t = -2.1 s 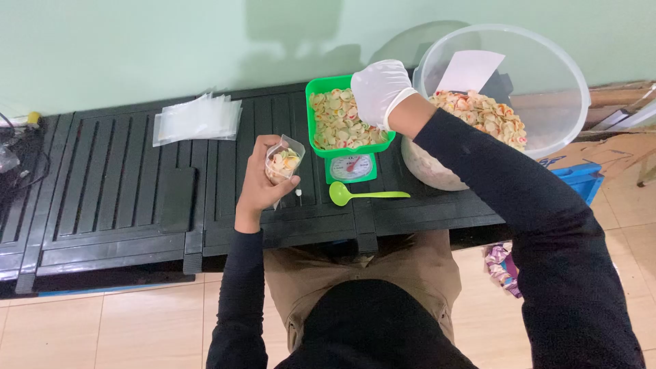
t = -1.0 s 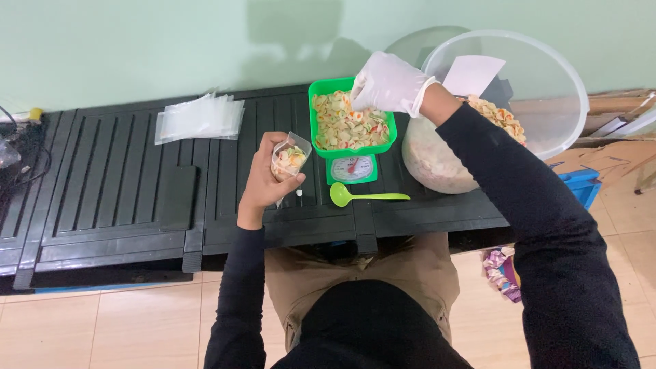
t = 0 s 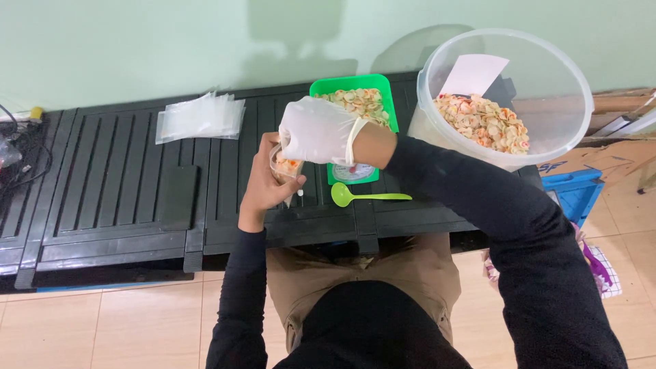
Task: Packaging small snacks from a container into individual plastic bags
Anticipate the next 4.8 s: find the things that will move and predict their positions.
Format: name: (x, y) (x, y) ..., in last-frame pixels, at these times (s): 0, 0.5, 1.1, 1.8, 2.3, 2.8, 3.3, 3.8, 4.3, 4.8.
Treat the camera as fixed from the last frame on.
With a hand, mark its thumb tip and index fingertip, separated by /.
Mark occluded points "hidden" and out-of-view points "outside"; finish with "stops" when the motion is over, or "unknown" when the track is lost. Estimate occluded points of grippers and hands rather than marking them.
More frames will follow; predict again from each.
small clear plastic snack bag: (287, 170) (284, 169) (288, 167) (288, 166) (288, 165) (282, 161) (288, 162) (272, 163) (279, 164) (283, 166)
left hand: (303, 176)/(288, 146) (300, 175)/(284, 148) (305, 177)/(294, 148) (312, 180)/(286, 142) (310, 192)/(281, 141) (305, 173)/(283, 128) (314, 175)/(285, 134) (291, 181)/(275, 150) (299, 184)/(282, 150) (303, 184)/(286, 148)
right hand: (287, 153)/(295, 155) (290, 136)/(289, 140) (306, 132)/(305, 134) (298, 142)/(304, 151) (297, 139)/(296, 140) (302, 137)/(290, 141) (284, 157)/(306, 152) (369, 107)/(359, 116) (363, 118)/(373, 111) (359, 117)/(369, 115)

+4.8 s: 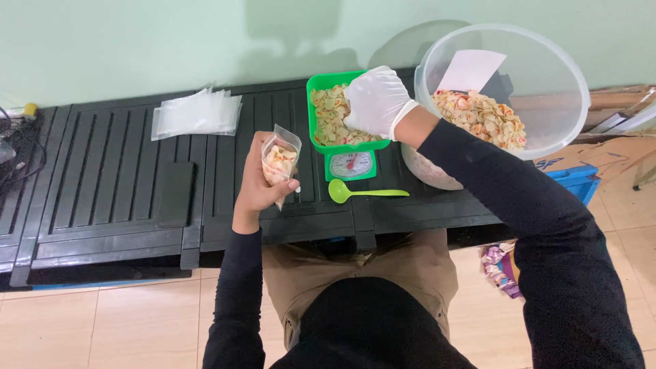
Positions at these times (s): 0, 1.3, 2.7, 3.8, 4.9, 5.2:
small clear plastic snack bag: (280, 162) (289, 165) (269, 166) (276, 167) (288, 165) (297, 165)
left hand: (300, 180)/(283, 144) (308, 178)/(292, 145) (288, 182)/(274, 149) (294, 185)/(278, 148) (309, 185)/(287, 150) (316, 181)/(295, 149)
right hand: (356, 113)/(366, 111) (297, 147)/(298, 147) (365, 131)/(386, 112) (377, 114)/(380, 113) (363, 92)/(365, 91) (321, 119)/(319, 123)

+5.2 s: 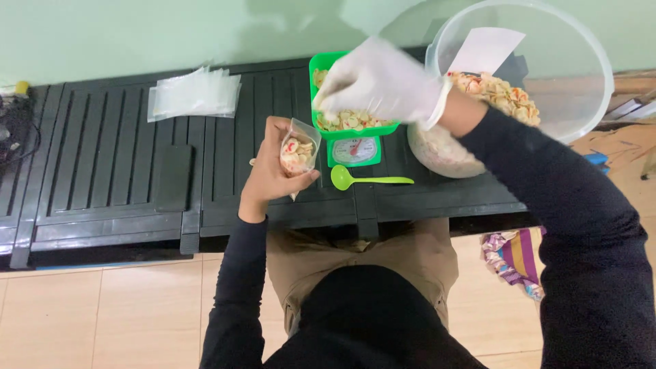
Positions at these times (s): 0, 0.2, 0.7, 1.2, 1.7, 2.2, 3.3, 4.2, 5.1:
small clear plastic snack bag: (298, 153) (300, 157) (284, 157) (282, 156) (284, 156) (285, 156) (290, 157) (282, 157) (282, 155)
left hand: (318, 170)/(296, 136) (317, 168)/(292, 135) (303, 171)/(284, 138) (302, 172)/(281, 141) (305, 172)/(284, 141) (307, 171)/(285, 142) (309, 166)/(287, 132) (302, 172)/(281, 140) (303, 170)/(281, 136)
right hand: (323, 104)/(322, 108) (305, 132)/(304, 135) (355, 74)/(349, 80) (377, 97)/(384, 93) (376, 96)/(379, 94) (379, 87)/(385, 95) (284, 139)/(284, 136) (389, 118)/(382, 109) (377, 115)/(375, 102)

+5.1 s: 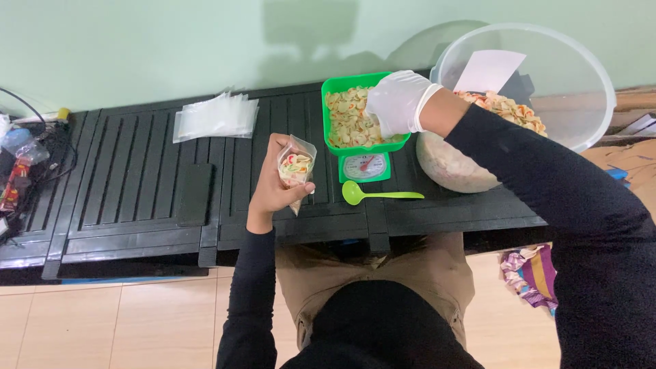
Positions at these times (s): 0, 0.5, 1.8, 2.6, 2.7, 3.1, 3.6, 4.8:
small clear plastic snack bag: (295, 168) (297, 168) (293, 163) (303, 168) (307, 167) (309, 174) (306, 165) (316, 161)
left hand: (315, 182)/(294, 151) (316, 183)/(297, 155) (297, 172)/(292, 145) (279, 147)/(307, 153) (286, 149)/(312, 154) (288, 150)/(313, 146) (280, 151)/(299, 141) (297, 148)/(298, 146)
right hand: (385, 131)/(383, 119) (391, 119)/(398, 116) (374, 125)/(373, 122) (341, 113)/(357, 109) (329, 124)/(338, 121) (306, 164)/(315, 155) (327, 139)/(337, 139) (319, 159)/(330, 149)

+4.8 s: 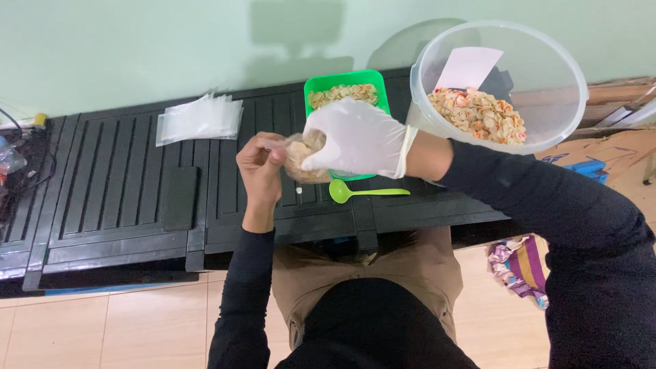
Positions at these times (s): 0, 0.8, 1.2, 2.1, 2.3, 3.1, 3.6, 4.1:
small clear plastic snack bag: (301, 161) (303, 172) (305, 174) (303, 182) (303, 184) (302, 183) (297, 183) (255, 165)
left hand: (281, 149)/(283, 147) (289, 159)/(287, 151) (294, 153)/(293, 154) (299, 167)/(292, 160) (298, 163)/(294, 160) (297, 166)/(293, 167) (285, 162)/(294, 157) (225, 144)/(229, 152)
right hand: (303, 159)/(314, 149) (306, 157)/(323, 159) (305, 164)/(319, 165) (312, 168)/(327, 169) (312, 168)/(330, 170) (299, 179)/(312, 164) (300, 165)/(305, 164) (301, 137)/(302, 134)

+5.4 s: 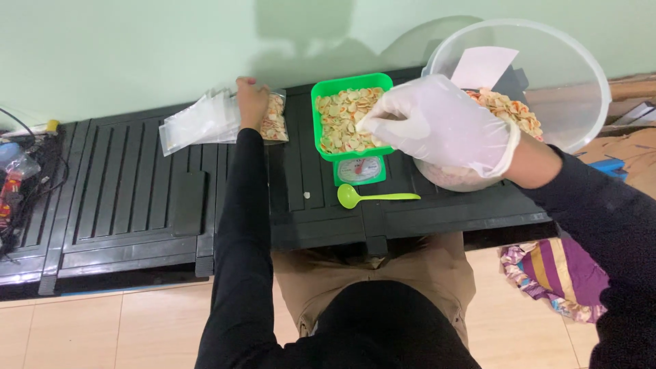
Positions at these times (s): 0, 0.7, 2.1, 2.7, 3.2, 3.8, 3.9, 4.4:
small clear plastic snack bag: (272, 118) (269, 116) (315, 145) (320, 192) (317, 190) (318, 180) (319, 175) (304, 181)
left hand: (263, 85)/(254, 81) (254, 88)/(252, 76) (292, 137)/(286, 92) (305, 176)/(289, 176) (306, 179)/(299, 167) (318, 165)/(310, 154) (315, 162)/(308, 155) (299, 157)/(290, 141)
right hand: (371, 122)/(383, 134) (398, 139)/(399, 155) (320, 120)/(329, 124) (341, 187)/(326, 177) (334, 167)/(328, 157) (332, 155)/(327, 152) (329, 156)/(323, 148) (313, 152)/(311, 152)

